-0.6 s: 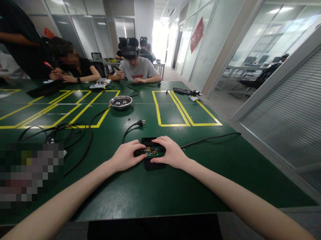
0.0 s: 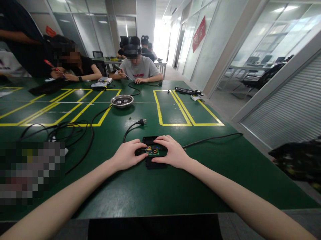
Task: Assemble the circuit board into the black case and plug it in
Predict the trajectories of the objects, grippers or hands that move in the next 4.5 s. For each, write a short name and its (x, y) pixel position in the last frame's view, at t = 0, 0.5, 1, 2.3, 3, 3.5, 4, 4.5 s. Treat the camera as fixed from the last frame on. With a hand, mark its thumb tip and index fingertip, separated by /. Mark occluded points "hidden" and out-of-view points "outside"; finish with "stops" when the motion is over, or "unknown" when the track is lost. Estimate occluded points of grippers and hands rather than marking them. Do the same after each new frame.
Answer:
green circuit board with power cord: (153, 151) (153, 150) (152, 147) (155, 161) (153, 155) stops
black case base: (156, 163) (156, 163) (156, 163) (156, 163) (153, 157) stops
left hand: (147, 154)/(147, 149) (146, 153)/(147, 148) (146, 150)/(147, 146) (146, 161)/(144, 163) (145, 153)/(145, 155) (143, 155)/(142, 159) (143, 156)/(143, 158) (141, 153)/(144, 159)
right hand: (151, 161)/(151, 144) (150, 160)/(151, 144) (161, 149)/(161, 149) (167, 159)/(166, 162) (163, 150)/(163, 154) (162, 151)/(163, 153) (162, 150)/(164, 152) (161, 149)/(165, 154)

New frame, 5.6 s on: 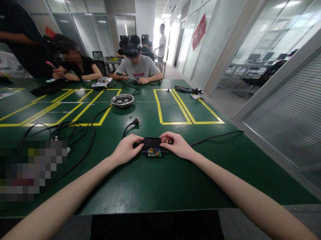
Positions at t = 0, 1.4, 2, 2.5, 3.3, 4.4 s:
black case lid: (152, 142) (154, 143) (154, 145) (154, 148) (154, 150) (156, 151)
left hand: (143, 144)/(145, 142) (146, 146)/(146, 142) (144, 144)/(146, 144) (145, 144)/(146, 146) (146, 146)/(146, 148) (149, 157)/(153, 148)
right hand: (160, 144)/(159, 140) (161, 143)/(159, 140) (161, 146)/(160, 144) (163, 151)/(165, 150) (163, 156)/(166, 155) (164, 155)/(154, 148)

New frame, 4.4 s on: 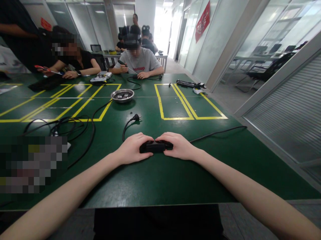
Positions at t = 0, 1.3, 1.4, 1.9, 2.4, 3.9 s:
right hand: (165, 150)/(155, 143) (162, 148)/(155, 143) (161, 149)/(155, 143) (158, 152)/(156, 146) (159, 152)/(156, 145) (158, 149)/(157, 142)

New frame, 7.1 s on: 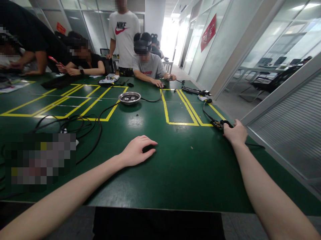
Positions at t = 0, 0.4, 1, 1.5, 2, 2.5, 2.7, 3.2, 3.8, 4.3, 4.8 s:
green circuit board with power cord: hidden (228, 122) (199, 137) (163, 156) (164, 153) (162, 153) (162, 153) (161, 150) (160, 146) stops
black case base: hidden (219, 128) (203, 136) (164, 155) stops
black case lid: hidden (215, 124) (191, 136) (154, 153) (159, 136) stops
left hand: (154, 150)/(158, 147) (154, 150)/(157, 149) (155, 151)/(158, 150) (161, 162)/(162, 150) (158, 163)/(160, 149) (157, 159)/(160, 148) (158, 157)/(160, 147) (152, 150)/(153, 150) (152, 146)/(153, 145) (152, 148)/(152, 146) (152, 146)/(154, 140)

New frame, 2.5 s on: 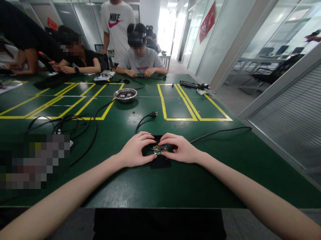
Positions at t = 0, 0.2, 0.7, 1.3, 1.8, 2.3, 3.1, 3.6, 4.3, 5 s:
green circuit board with power cord: (160, 150) (160, 150) (159, 147) (158, 143) (157, 144) (158, 142) (159, 141) (160, 148) stops
black case base: (160, 163) (160, 163) (160, 163) (160, 163) (160, 163) (160, 163) (160, 163) (160, 163) (160, 163) (160, 149)
left hand: (155, 156)/(157, 145) (156, 155)/(158, 145) (150, 148)/(151, 148) (150, 144)/(151, 143) (149, 145)/(150, 143) (149, 143)/(151, 137) (147, 142)/(148, 142) (147, 149)/(148, 149) (147, 149)/(149, 148) (147, 149)/(148, 151)
right hand: (162, 153)/(158, 149) (162, 156)/(157, 147) (163, 151)/(158, 144) (162, 147)/(158, 137) (163, 149)/(159, 140) (164, 146)/(158, 138) (172, 134)/(178, 142) (171, 139)/(176, 145) (170, 140)/(175, 146) (169, 143)/(176, 149)

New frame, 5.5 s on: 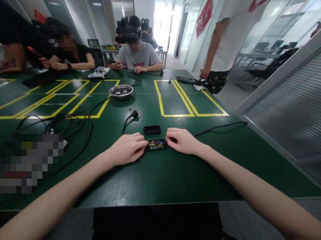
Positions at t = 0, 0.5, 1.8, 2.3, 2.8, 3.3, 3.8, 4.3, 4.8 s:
black case lid: (152, 130) (152, 130) (154, 132) (155, 134) (155, 134) (155, 136) (156, 141) stops
left hand: (144, 147)/(144, 150) (149, 151)/(145, 150) (145, 136)/(147, 133) (148, 138)/(145, 134) (148, 139)/(148, 132) (150, 147)/(149, 135) (150, 152)/(151, 140) stops
right hand: (166, 139)/(170, 144) (164, 138)/(165, 142) (161, 135)/(158, 130) (161, 133)/(158, 130) (161, 135)/(158, 131) (161, 137)/(159, 135) (162, 143)/(161, 140) (164, 149)/(159, 143) (163, 150)/(152, 141)

